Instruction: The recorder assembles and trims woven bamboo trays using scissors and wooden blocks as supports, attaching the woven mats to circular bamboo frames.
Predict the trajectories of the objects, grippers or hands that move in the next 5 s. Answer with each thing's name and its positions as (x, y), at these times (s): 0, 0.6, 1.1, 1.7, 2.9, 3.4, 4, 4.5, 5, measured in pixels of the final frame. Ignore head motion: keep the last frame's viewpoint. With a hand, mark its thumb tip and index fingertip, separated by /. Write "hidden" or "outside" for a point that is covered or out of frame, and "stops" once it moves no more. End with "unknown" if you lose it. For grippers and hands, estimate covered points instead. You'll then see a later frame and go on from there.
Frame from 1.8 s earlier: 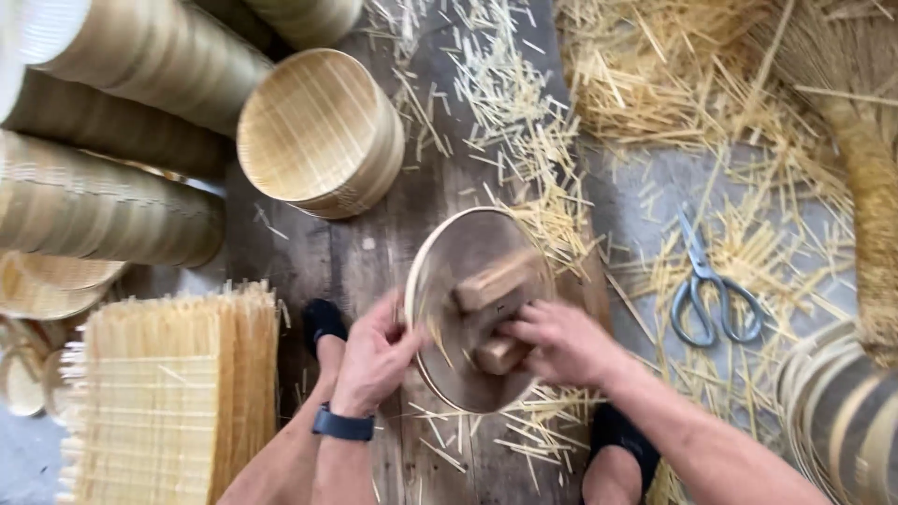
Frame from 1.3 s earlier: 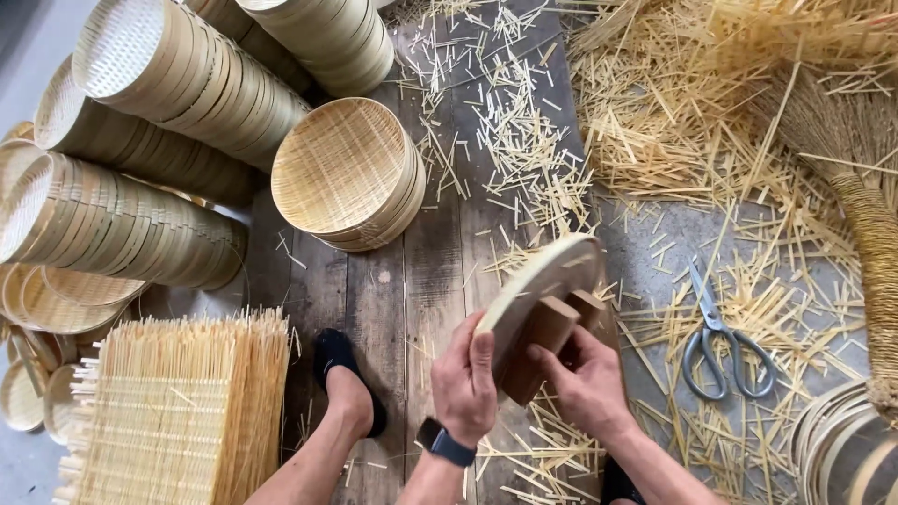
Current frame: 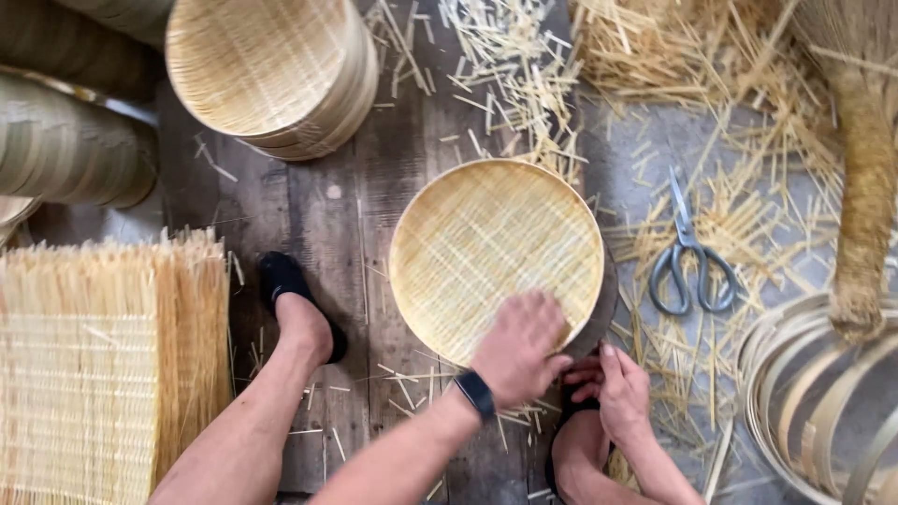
round wooden mold with two handles: (603, 306) (536, 282) (550, 281) (499, 267) (509, 256) (485, 257) hidden hidden hidden
round woven bamboo tray: (495, 261) (288, 46) (210, 38) (241, 92) stops
square woven bamboo mat: (73, 393) (73, 393) (73, 393) (73, 393) (97, 405) (6, 288) (501, 287) (493, 268) (503, 279)
left hand: (559, 351)/(553, 299) (301, 158)/(315, 141) (267, 145)/(273, 116) (194, 401)/(122, 377) (151, 401)/(127, 372) (237, 409)/(240, 390) (399, 298)/(363, 280) (399, 291)/(393, 280) (418, 291)/(354, 258)
right hand: (607, 348)/(587, 353) (621, 341)/(604, 343) (631, 337)/(618, 339) (555, 341)/(541, 355) (559, 351)/(549, 360) (601, 319)/(583, 319) (613, 301)/(613, 291) (704, 320)/(729, 298) outside

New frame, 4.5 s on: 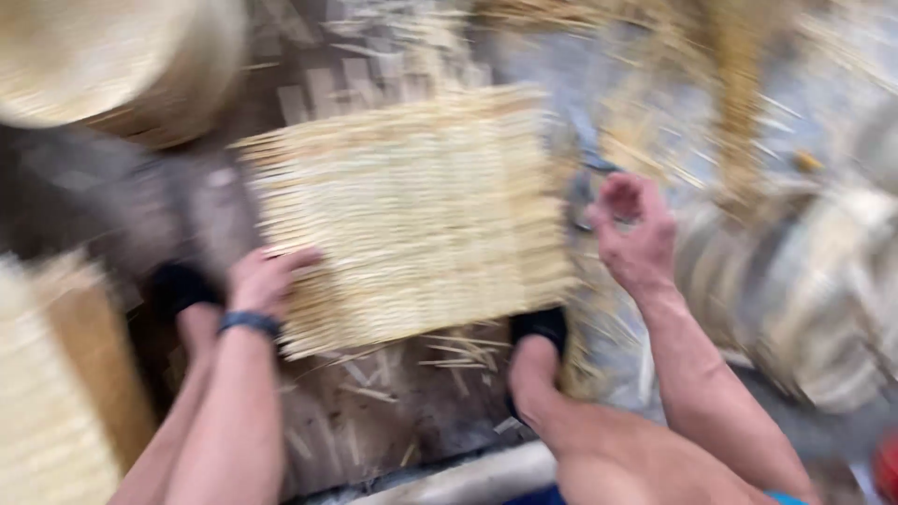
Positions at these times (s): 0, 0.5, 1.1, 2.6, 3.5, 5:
thin bamboo hoop: hidden outside (457, 198) (415, 215) (419, 209) (426, 221)
left hand: (316, 257)/(308, 249) (334, 249)/(253, 225) (244, 232)/(288, 216) (317, 241)/(308, 228) (331, 241)/(325, 237) (399, 135)/(401, 126)
right hand: (602, 217)/(619, 193) outside (679, 145)/(619, 145) (509, 208)/(515, 200) (516, 203)/(520, 198) (433, 249)/(418, 220)

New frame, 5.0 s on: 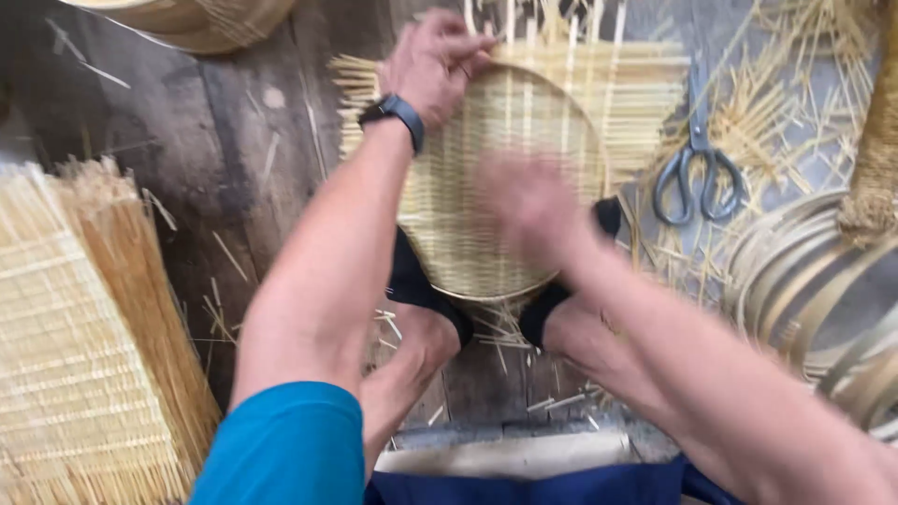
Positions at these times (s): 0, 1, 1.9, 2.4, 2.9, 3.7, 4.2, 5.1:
round wooden mold with two handles: hidden hidden hidden (664, 198) (552, 203) (545, 185) (518, 214) (507, 201)
square woven bamboo mat: (498, 175) (500, 198) (495, 183) (612, 131) (530, 196) (529, 198) (507, 222) (497, 208)
thin bamboo hoop: (498, 182) (500, 201) (495, 187) (611, 143) (528, 196) (527, 193) (505, 216) (495, 201)
gray metal scissors: (697, 147) (697, 147) (697, 147) (697, 147) (697, 147) (697, 147) (700, 159) (640, 222)
left hand: (486, 67)/(489, 55) (473, 66)/(465, 77) (411, 76)/(395, 79) (563, 210)/(529, 184) (510, 200)/(509, 123) (498, 220)/(469, 146) (482, 207)/(460, 145) (537, 235)/(532, 157)
right hand: (500, 217)/(491, 180) (583, 96)/(567, 121) (446, 299)/(433, 242) outside (556, 229)/(562, 194) (538, 210)/(580, 135) (708, 185)/(732, 171) (637, 254)/(665, 229)

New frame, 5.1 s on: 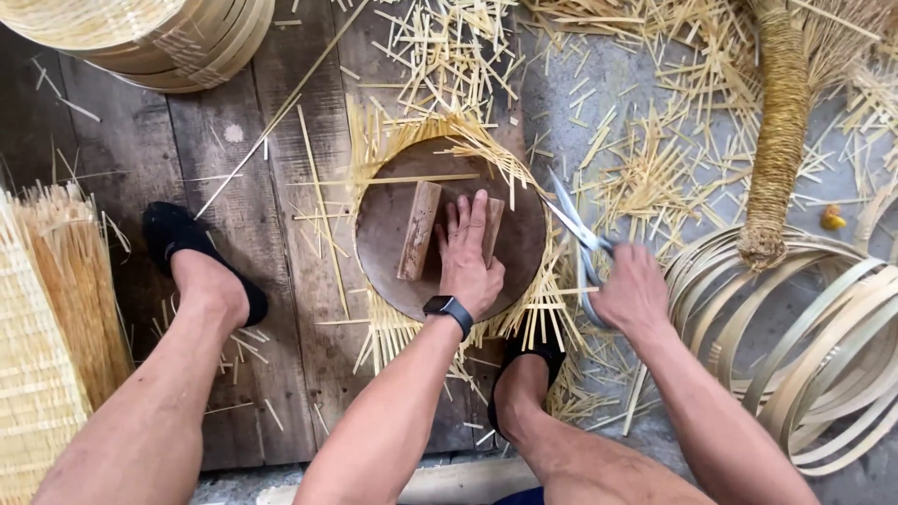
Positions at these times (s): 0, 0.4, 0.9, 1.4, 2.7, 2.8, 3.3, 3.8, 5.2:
round wooden mold with two handles: (450, 230) (505, 226) (505, 226) (505, 226) (459, 235) (461, 225) (468, 235) (477, 242) (462, 239)
square woven bamboo mat: (450, 236) (483, 227) (483, 227) (483, 227) (458, 235) (460, 228) (466, 234) (470, 241) (452, 234)
thin bamboo hoop: (450, 230) (475, 226) (475, 226) (475, 226) (456, 235) (458, 225) (463, 234) (469, 241) (455, 240)
gray metal scissors: (592, 245) (647, 275) (711, 336) (627, 307) (569, 206) (578, 198) (567, 186) (554, 182) (548, 194)
left hand: (492, 260)/(480, 190) (540, 239)/(525, 189) (626, 23)/(619, 66) (722, 280)/(742, 274) (498, 257)/(422, 181) (496, 266)/(429, 182) (486, 282)/(451, 178) (467, 295)/(479, 189) (454, 309)/(458, 199)
right hand: (590, 275)/(616, 251) (637, 314)/(628, 304) (728, 392)/(649, 364) (607, 324)/(599, 325) (585, 222)/(611, 221) (579, 215)/(612, 214) (573, 194)/(605, 185) (574, 200)/(598, 173) (586, 213)/(594, 202)

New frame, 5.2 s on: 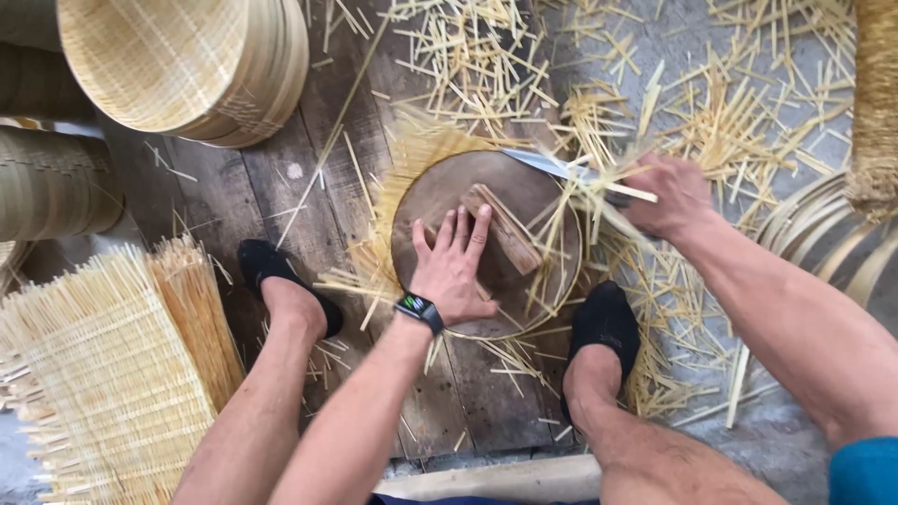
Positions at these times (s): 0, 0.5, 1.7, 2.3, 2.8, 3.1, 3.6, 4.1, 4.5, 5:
round wooden mold with two handles: (485, 243) (481, 243) (480, 244) (476, 235) (485, 239) (486, 238) (481, 242) (488, 249) (488, 250) (509, 233)
thin bamboo hoop: (485, 243) (481, 243) (480, 244) (476, 235) (485, 239) (486, 238) (481, 242) (488, 249) (488, 250) (509, 233)
gray metal scissors: (586, 180) (586, 179) (581, 172) (615, 163) (592, 172) (607, 179) (586, 176) (565, 168) (656, 142) (682, 160)
left hand: (494, 311)/(481, 203) (531, 276)/(480, 198) (498, 291)/(514, 224) (490, 292)/(515, 247) (489, 309)/(525, 269) (492, 312)/(512, 271) (525, 232)/(440, 207) (537, 257)/(460, 201) (526, 332)/(562, 238) (511, 177)/(442, 150)
right hand: (629, 193)/(637, 179) (623, 192)/(643, 185) (615, 173)/(631, 167) (630, 177)/(658, 180) (594, 192)/(640, 162) (629, 187)/(654, 185) (602, 202)/(635, 189) (581, 185)/(613, 157) (674, 185)/(695, 184) (583, 217)/(590, 207)

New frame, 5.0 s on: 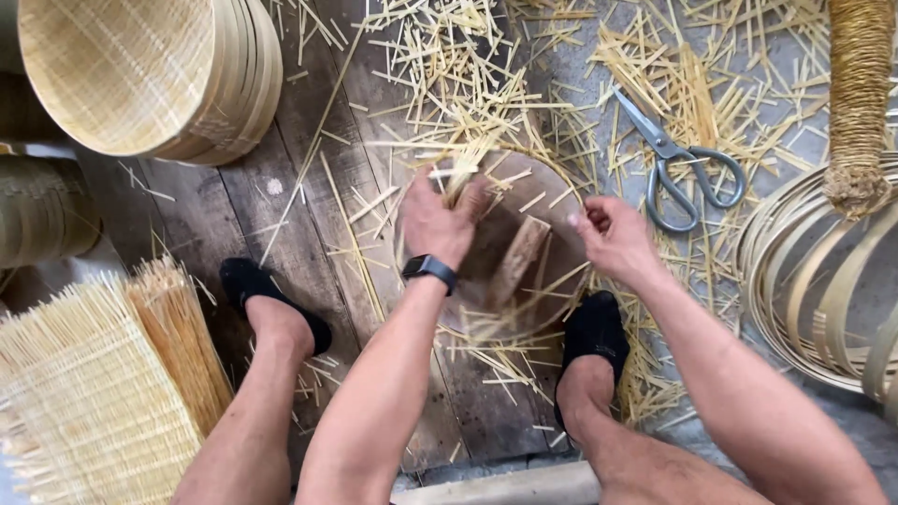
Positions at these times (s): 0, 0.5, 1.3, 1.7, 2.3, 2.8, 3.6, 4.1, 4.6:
round wooden mold with two handles: (497, 244) (506, 252) (497, 257) (500, 263) (500, 230) (503, 234) (490, 240) stops
thin bamboo hoop: (497, 244) (506, 252) (497, 257) (500, 263) (500, 230) (503, 234) (490, 240) stops
gray metal scissors: (672, 154) (672, 154) (672, 154) (672, 154) (672, 154) (672, 154) (679, 166) (645, 184) (520, 155)
left hand: (495, 188)/(426, 163) (491, 149)/(470, 153) (411, 222)/(400, 230) (407, 248)/(400, 247) (434, 300)/(441, 301) (479, 314)/(486, 309) (431, 141)/(434, 137) (417, 114)/(416, 111) (395, 100)/(397, 98)
right hand: (571, 225)/(580, 213) (556, 188)/(565, 181) (578, 249)/(580, 251) (583, 248)/(588, 251) (590, 254)/(583, 252) (583, 267)/(579, 267) (688, 231)/(723, 194) (655, 217)/(691, 215) (561, 163)/(582, 150)

